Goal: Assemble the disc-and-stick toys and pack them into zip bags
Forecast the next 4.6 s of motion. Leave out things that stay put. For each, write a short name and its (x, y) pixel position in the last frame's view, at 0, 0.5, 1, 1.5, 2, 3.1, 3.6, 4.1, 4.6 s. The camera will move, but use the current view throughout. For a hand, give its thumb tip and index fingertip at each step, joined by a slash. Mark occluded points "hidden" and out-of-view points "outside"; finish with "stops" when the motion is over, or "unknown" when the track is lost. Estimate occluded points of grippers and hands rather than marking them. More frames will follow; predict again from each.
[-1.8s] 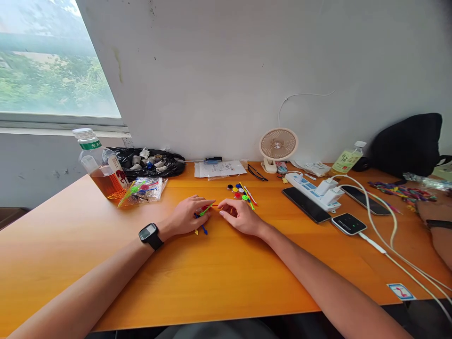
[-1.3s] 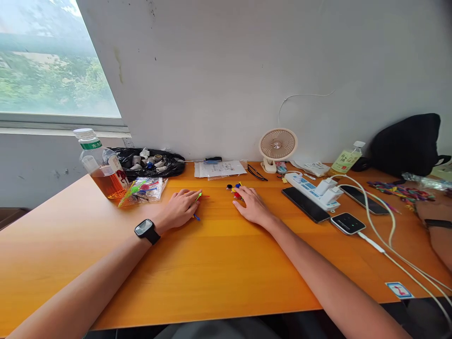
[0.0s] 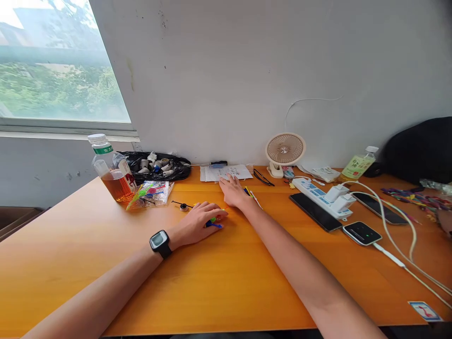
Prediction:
green disc-and-stick toy: (211, 221) (204, 208) (214, 217) stops
blue disc-and-stick toy: (214, 225) (204, 213) (214, 226) stops
clear zip bag: (227, 178) (233, 171) (220, 157) (222, 181) (217, 162) (213, 178) (209, 181) (202, 187) (194, 181)
left hand: (223, 225)/(228, 217) (214, 215)/(215, 198) (217, 171)/(218, 164) (212, 175)/(203, 171) (220, 164)/(216, 147) (215, 166)/(195, 172) (213, 162)/(192, 171) (203, 200)/(217, 189) (187, 199)/(196, 173)
right hand: (226, 194)/(217, 187) (240, 157)/(237, 154) (240, 145)/(243, 129) (235, 181)/(225, 167) (225, 159)/(230, 154) (232, 188)/(215, 171) (232, 209)/(203, 182) (218, 201)/(195, 199) (221, 197)/(215, 194)

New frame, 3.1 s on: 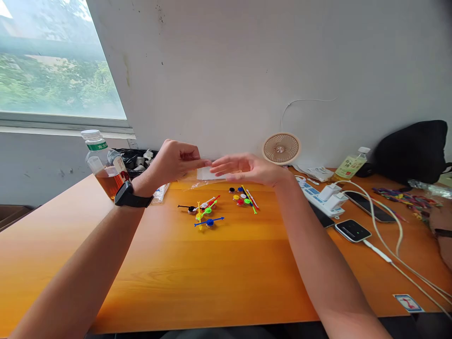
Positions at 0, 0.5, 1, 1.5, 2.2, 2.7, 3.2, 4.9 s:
green disc-and-stick toy: (208, 211) (208, 211) (208, 211) (208, 211) (208, 211) (208, 211) (208, 211) (199, 182)
red and white disc-and-stick toys: (207, 204) (207, 204) (207, 204) (207, 204) (213, 197) (227, 169) (211, 174) hidden
clear zip bag: (209, 175) (205, 178) (198, 184) (190, 178) (188, 176) (204, 176) (209, 175) (203, 172)
left hand: (211, 163)/(191, 169) (209, 159)/(188, 167) (198, 196)/(214, 186) (183, 197)/(192, 171) (182, 193)/(192, 168) (194, 192)/(204, 167) (203, 189)/(218, 165) (195, 185)/(212, 172)
right hand: (227, 185)/(211, 168) (227, 205)/(199, 179) (213, 198)/(191, 196) (218, 195)/(211, 191) (219, 198)/(216, 197) (235, 163)/(232, 165) (216, 168)/(215, 168) (216, 162)/(212, 165)

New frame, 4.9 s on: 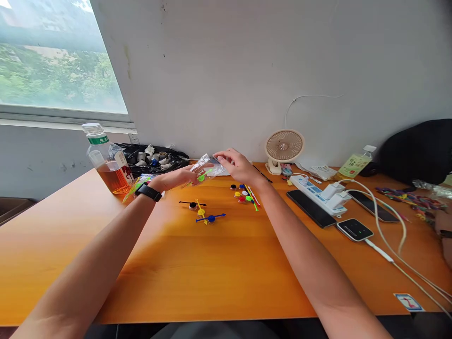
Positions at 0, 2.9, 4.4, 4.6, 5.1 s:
blue disc-and-stick toy: (211, 218) (197, 179) hidden hidden hidden
yellow disc-and-stick toy: (201, 212) (216, 159) (201, 176) (207, 178) hidden
black disc-and-stick toy: (193, 204) (193, 204) (226, 162) (212, 172) (216, 174)
clear zip bag: (206, 168) (203, 169) (203, 170) (211, 172) (215, 173)
left hand: (197, 181)/(214, 169) (195, 181)/(207, 173) (198, 183)/(211, 166) (203, 186)/(216, 170) (216, 183)/(221, 160)
right hand: (219, 158)/(215, 161) (218, 153)/(222, 153) (231, 158)/(233, 161) (218, 168)/(218, 172) (226, 170)/(222, 172)

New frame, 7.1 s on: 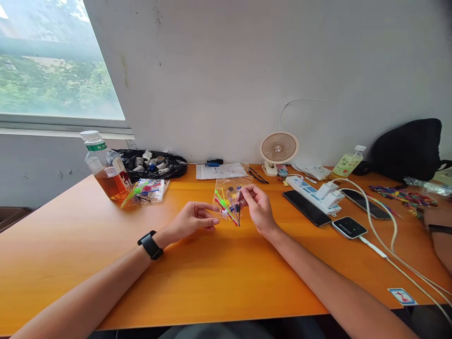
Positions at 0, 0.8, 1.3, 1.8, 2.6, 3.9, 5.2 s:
green disc-and-stick toy: (223, 203) (212, 237) (213, 235) (214, 229) (210, 228) (213, 238) hidden
blue disc-and-stick toy: (232, 208) (214, 246) (217, 245) hidden hidden hidden hidden
black disc-and-stick toy: (237, 208) (226, 239) (229, 236) (229, 229) (226, 229) (227, 237) hidden
red and white disc-and-stick toys: (226, 214) (219, 247) (220, 245) (221, 238) (216, 236) (217, 247) hidden
clear zip bag: (229, 201) (215, 233) (217, 230) (220, 227) (216, 226) (216, 238) (147, 186)
left hand: (221, 222)/(221, 213) (212, 204)/(211, 200) (211, 206)/(210, 205) (209, 205)/(209, 205) (211, 208)/(213, 204) (214, 217)/(210, 221) (200, 210)/(205, 207)
right hand: (242, 188)/(241, 195) (227, 205)/(226, 202) (231, 202)/(228, 204) (232, 202)/(229, 203) (228, 206)/(224, 202) (225, 215)/(226, 218) (239, 203)/(241, 195)

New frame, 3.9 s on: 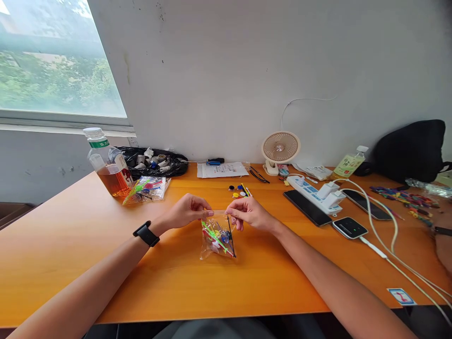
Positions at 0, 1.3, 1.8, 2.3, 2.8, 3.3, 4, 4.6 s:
clear zip bag: (218, 236) (149, 184) stops
left hand: (216, 216)/(211, 219) (201, 208)/(206, 206) (203, 208)/(208, 208) (202, 208)/(208, 207) (205, 209)/(208, 209) (209, 216)/(212, 215) (207, 216)/(213, 214) (208, 212)/(215, 211)
right hand: (226, 213)/(227, 217) (240, 202)/(242, 194) (241, 200)/(243, 195) (243, 199)/(244, 194) (242, 199)/(243, 198) (243, 198)/(245, 197) (247, 194)/(239, 194) (252, 192)/(244, 192)

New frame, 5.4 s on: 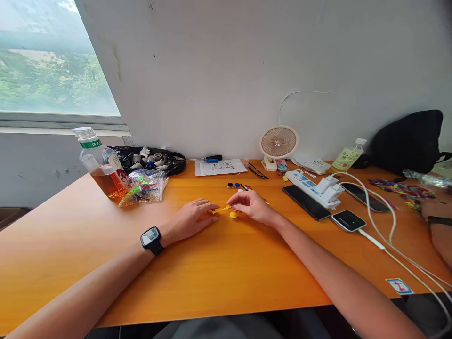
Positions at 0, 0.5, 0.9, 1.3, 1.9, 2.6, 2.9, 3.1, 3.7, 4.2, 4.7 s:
yellow plastic stick: (222, 209) (216, 208) (217, 215) (220, 218) (225, 215) (224, 214) (227, 213) (224, 214) (216, 226) (215, 213) (217, 216)
yellow plastic disc: (233, 215) (221, 217) (221, 216) (222, 218) (222, 216) (222, 216) (222, 216) (221, 216) (217, 225) (213, 214) (215, 217)
left hand: (217, 217)/(220, 211) (211, 207)/(214, 209) (215, 216)/(219, 215) (217, 220)/(227, 217) (215, 219)/(225, 215) (216, 219)/(224, 218) (218, 223)/(220, 221) (220, 226)/(223, 214) (218, 220)/(222, 207) (220, 217)/(218, 208) (209, 202)/(213, 196)
right hand: (231, 208)/(228, 205) (223, 209)/(221, 205) (227, 216)/(227, 215) (228, 217)/(227, 217) (229, 216)/(228, 216) (227, 215)/(227, 216) (227, 206)/(229, 209) (229, 199)/(230, 204) (246, 182)/(248, 191) (228, 202)/(227, 202) (248, 178)/(247, 188)

